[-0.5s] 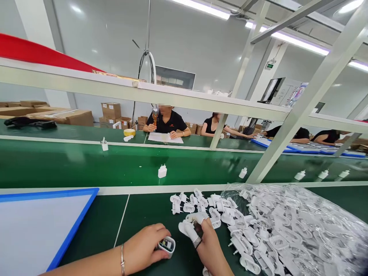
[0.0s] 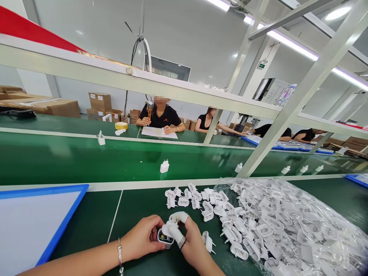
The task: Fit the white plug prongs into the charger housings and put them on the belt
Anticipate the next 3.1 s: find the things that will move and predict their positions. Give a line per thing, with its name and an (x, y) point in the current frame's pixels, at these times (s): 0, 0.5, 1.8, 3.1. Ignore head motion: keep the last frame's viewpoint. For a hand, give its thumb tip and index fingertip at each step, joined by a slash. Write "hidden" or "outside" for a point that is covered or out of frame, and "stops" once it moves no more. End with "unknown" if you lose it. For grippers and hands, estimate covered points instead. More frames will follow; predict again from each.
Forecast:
white charger housing: (165, 238) (163, 236) (137, 170) (206, 174)
left hand: (164, 252)/(162, 236) (166, 253)/(161, 237) (140, 189)/(141, 172) (145, 199)/(148, 195)
right hand: (171, 226)/(170, 224) (169, 239)/(164, 233) (180, 230)/(180, 215) (204, 200)/(206, 196)

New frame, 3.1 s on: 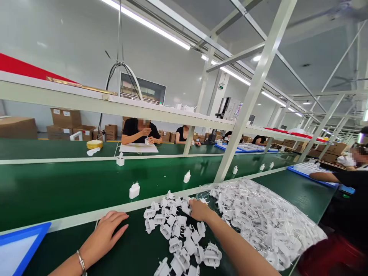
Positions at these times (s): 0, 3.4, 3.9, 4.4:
white charger housing: hidden hidden (98, 199) outside
left hand: (126, 224)/(129, 219) (113, 198)/(114, 190) (110, 201)/(110, 195) outside/(138, 272)

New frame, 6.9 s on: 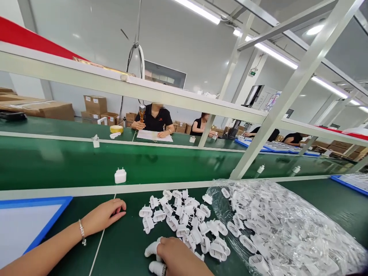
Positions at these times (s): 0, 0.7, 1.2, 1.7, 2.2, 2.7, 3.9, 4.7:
left hand: (125, 214)/(124, 216) (125, 217)/(125, 217) (123, 218)/(125, 218) (124, 217)/(125, 217) (123, 218)/(125, 218) (124, 218)/(125, 218) (124, 218)/(125, 218) (118, 191)/(123, 187)
right hand: outside/(149, 264) (155, 273)/(144, 257) (155, 272)/(145, 255) (153, 274)/(145, 262) (155, 271)/(146, 255) (155, 271)/(145, 257) (163, 270)/(153, 258) (173, 256)/(173, 254)

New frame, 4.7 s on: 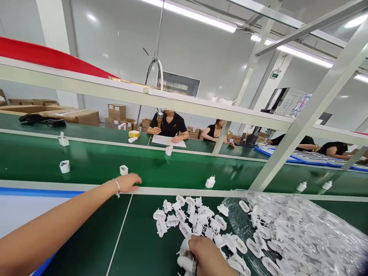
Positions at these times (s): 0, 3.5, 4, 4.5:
white plug prong cap: hidden (188, 229) (190, 236) (186, 234)
right hand: (185, 264)/(185, 262) (174, 232)/(175, 220) (171, 234)/(175, 221) (168, 230)/(171, 225)

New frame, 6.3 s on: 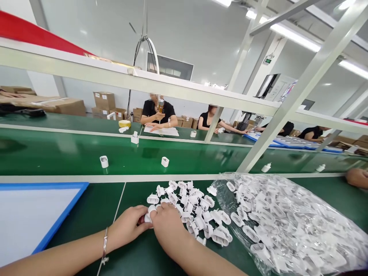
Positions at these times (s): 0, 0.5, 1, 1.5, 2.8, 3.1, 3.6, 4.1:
white charger housing: (148, 219) (140, 160) (151, 157) stops
white charger housing: (165, 162) (170, 160) (177, 161) (146, 214) (154, 220) (154, 219) (153, 218) (149, 170)
white charger housing: (104, 162) (104, 162) (113, 168) (120, 173) (117, 184) (117, 184) (117, 184) hidden
white plug prong cap: (151, 212) (139, 155) (152, 153) stops
left hand: (151, 225)/(145, 229) (142, 166)/(142, 165) (140, 167)/(141, 160) (118, 179)/(120, 178) (151, 229)/(151, 223) (151, 229)/(151, 223) (152, 230)/(151, 224) (148, 177)/(148, 177)

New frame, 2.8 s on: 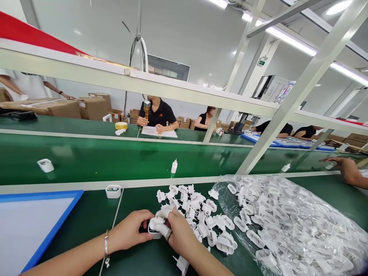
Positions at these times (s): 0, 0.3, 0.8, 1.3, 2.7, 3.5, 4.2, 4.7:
white charger housing: (155, 229) (154, 229) (154, 229) (148, 175) (168, 168) stops
white charger housing: (113, 191) (113, 191) (113, 191) hidden (158, 230) stops
white plug prong cap: hidden hidden hidden hidden (168, 208) (159, 223) (159, 227) (159, 226)
left hand: (151, 238)/(152, 231) (152, 238)/(151, 231) (153, 239)/(151, 233) (147, 182)/(146, 181) (157, 241)/(158, 231) (159, 242)/(154, 233) (158, 241)/(153, 235) (158, 241)/(153, 236)
right hand: (159, 232)/(156, 224) (161, 231)/(158, 225) (166, 238)/(159, 231) (189, 229)/(183, 224) (164, 220)/(167, 211) (159, 226)/(160, 225) (171, 239)/(164, 233) (165, 238)/(161, 232)

